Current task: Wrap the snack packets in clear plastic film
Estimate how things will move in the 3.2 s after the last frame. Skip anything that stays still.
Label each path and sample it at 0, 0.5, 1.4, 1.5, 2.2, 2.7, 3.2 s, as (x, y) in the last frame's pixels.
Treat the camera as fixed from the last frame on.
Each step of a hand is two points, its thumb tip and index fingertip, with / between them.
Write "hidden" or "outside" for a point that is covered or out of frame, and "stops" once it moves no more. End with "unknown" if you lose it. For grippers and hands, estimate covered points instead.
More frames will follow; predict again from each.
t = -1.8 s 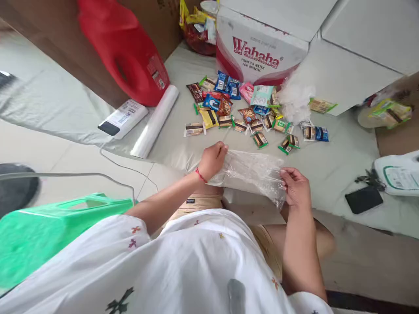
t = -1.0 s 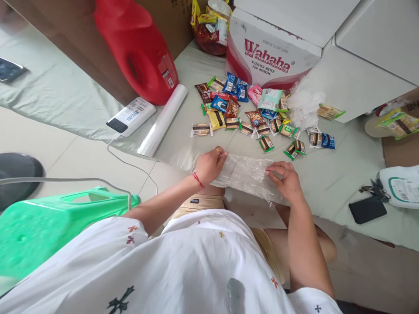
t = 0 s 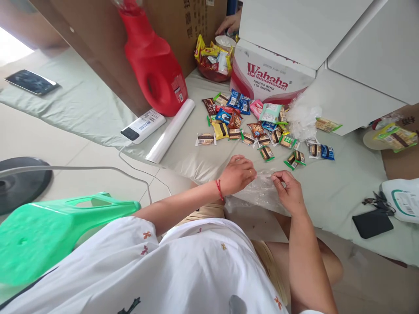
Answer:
clear plastic film sheet: (261, 188) (253, 180) (250, 179) (250, 178) (241, 181) stops
pink wafer packet: (256, 108) (256, 108) (256, 108) (256, 108) (255, 106) (268, 85) (237, 165)
mint green snack packet: (270, 113) (270, 113) (270, 113) (270, 113) (267, 115) (268, 112) (268, 160)
left hand: (257, 177)/(256, 177) (235, 154)/(233, 158) (231, 149)/(229, 139) (240, 163)/(247, 158) (235, 161)/(239, 151) stops
right hand: (273, 176)/(271, 179) (285, 171)/(285, 170) (281, 167)/(282, 171) (281, 167)/(283, 172) (261, 106)/(266, 105) (263, 100)/(269, 90) (240, 174)/(238, 155)

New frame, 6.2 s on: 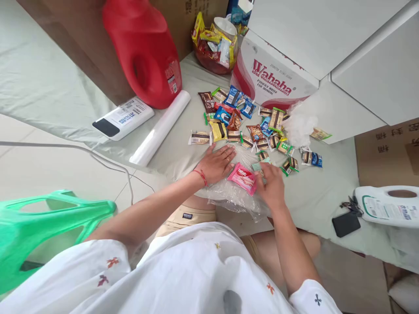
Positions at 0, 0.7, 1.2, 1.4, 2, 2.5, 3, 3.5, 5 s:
clear plastic film sheet: (234, 190) (234, 190) (234, 190) (234, 190) (234, 190) (234, 190) (234, 190) (234, 190) (245, 191)
pink wafer packet: (243, 178) (243, 178) (243, 178) (243, 176) (242, 171) (246, 172) (250, 172) (240, 178) (232, 177)
mint green snack packet: (261, 167) (272, 170) (245, 170) (241, 172) (250, 170) (246, 173) (258, 174) (250, 178) (246, 177)
left hand: (234, 164)/(238, 153) (233, 165)/(238, 153) (233, 165)/(237, 153) (232, 164)/(237, 153) (233, 164)/(238, 153) (233, 165)/(239, 154) (234, 167)/(239, 154) (234, 166)/(239, 153) (213, 189)/(227, 186)
right hand: (257, 172)/(257, 162) (268, 177)/(275, 167) (251, 181)/(251, 167) (246, 185)/(245, 171) (258, 184)/(257, 168) (247, 183)/(244, 164) (255, 182)/(254, 165) (249, 186)/(248, 165) (265, 202)/(264, 194)

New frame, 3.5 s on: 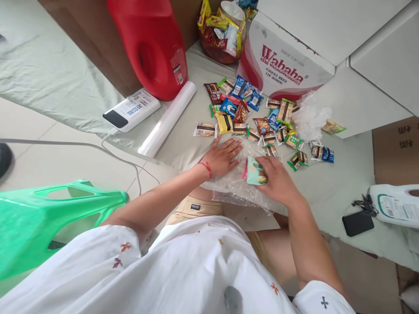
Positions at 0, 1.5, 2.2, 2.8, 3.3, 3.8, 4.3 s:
clear plastic film sheet: (241, 183) (258, 192) (255, 185) (248, 177) (251, 173) (256, 179) (271, 184)
pink wafer packet: (246, 171) (239, 171) (240, 167) (240, 169) (240, 166) (241, 165) (243, 158)
left hand: (240, 160)/(246, 147) (219, 182)/(233, 179) (234, 183)/(248, 180) (231, 173)/(223, 178) (225, 165)/(223, 160) (233, 160)/(228, 160) (251, 174)/(252, 175)
right hand: (255, 180)/(255, 158) (272, 197)/(271, 189) (265, 174)/(260, 172) (259, 167)/(258, 169) (268, 170)/(269, 169) (253, 182)/(244, 170) (288, 181)/(290, 176)

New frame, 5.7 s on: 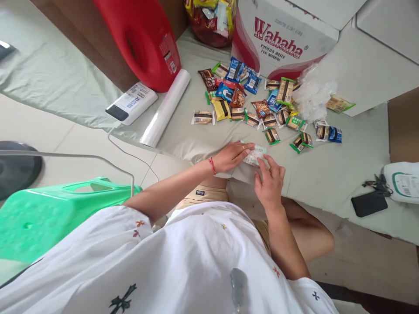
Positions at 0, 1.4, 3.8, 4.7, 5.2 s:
clear plastic film sheet: (255, 157) (255, 160) (388, 115) stops
pink wafer packet: hidden (255, 160) (389, 116) stops
folded clear plastic film piece: hidden hidden (331, 122) (258, 163) (291, 163)
folded clear plastic film piece: hidden hidden hidden (253, 148) (281, 107)
left hand: (251, 151)/(257, 146) (259, 154)/(250, 147) (200, 147)/(203, 152) (257, 153)/(249, 157) (283, 122)/(274, 118)
right hand: (254, 172)/(252, 158) (261, 168)/(265, 159) (333, 122)/(337, 130) (258, 175)/(259, 177) (295, 173)/(295, 174)

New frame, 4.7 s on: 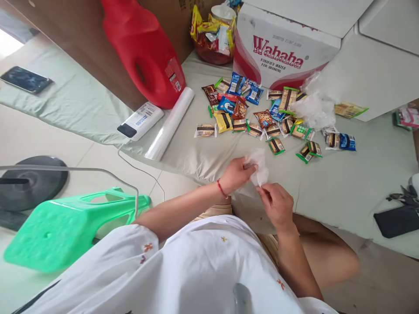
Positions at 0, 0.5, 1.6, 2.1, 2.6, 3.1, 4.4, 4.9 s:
folded clear plastic film piece: (261, 174) (298, 174) (277, 179) (281, 184) (276, 193) (271, 188) (273, 172) (265, 172)
folded clear plastic film piece: (255, 159) (282, 115) stops
left hand: (259, 165)/(252, 169) (286, 131)/(276, 128) (271, 184)/(261, 185) (261, 165)/(260, 175) (278, 192)/(268, 192) (263, 175)/(258, 184) (264, 177)/(253, 171) (246, 161)/(241, 159)
right hand: (261, 188)/(263, 190) (302, 186)/(303, 186) (286, 190)/(286, 191) (296, 199)/(295, 198) (297, 197)/(296, 198) (286, 189)/(285, 189) (292, 180)/(292, 181) (288, 182)/(287, 184)

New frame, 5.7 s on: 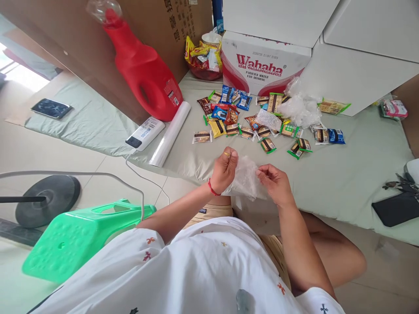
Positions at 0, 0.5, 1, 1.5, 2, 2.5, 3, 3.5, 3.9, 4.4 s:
folded clear plastic film piece: (245, 176) (246, 166) (252, 166) (253, 178) (258, 186) (255, 187) (244, 176) (253, 168) (258, 170) (253, 167)
left hand: (237, 151)/(235, 161) (221, 139)/(221, 151) (229, 150)/(231, 156) (221, 154)/(221, 154) (230, 178)/(234, 155) (239, 194)/(249, 189) (233, 181)/(238, 169) (224, 156)/(219, 159) (226, 155)/(221, 159) (228, 151)/(227, 157)
right hand: (259, 170)/(259, 171) (271, 173)/(273, 176) (260, 169)/(259, 172) (299, 180)/(300, 183) (311, 178)/(311, 177) (259, 178)/(253, 170) (264, 176)/(263, 178) (287, 166)/(288, 167) (302, 171)/(304, 173) (286, 164)/(288, 170)

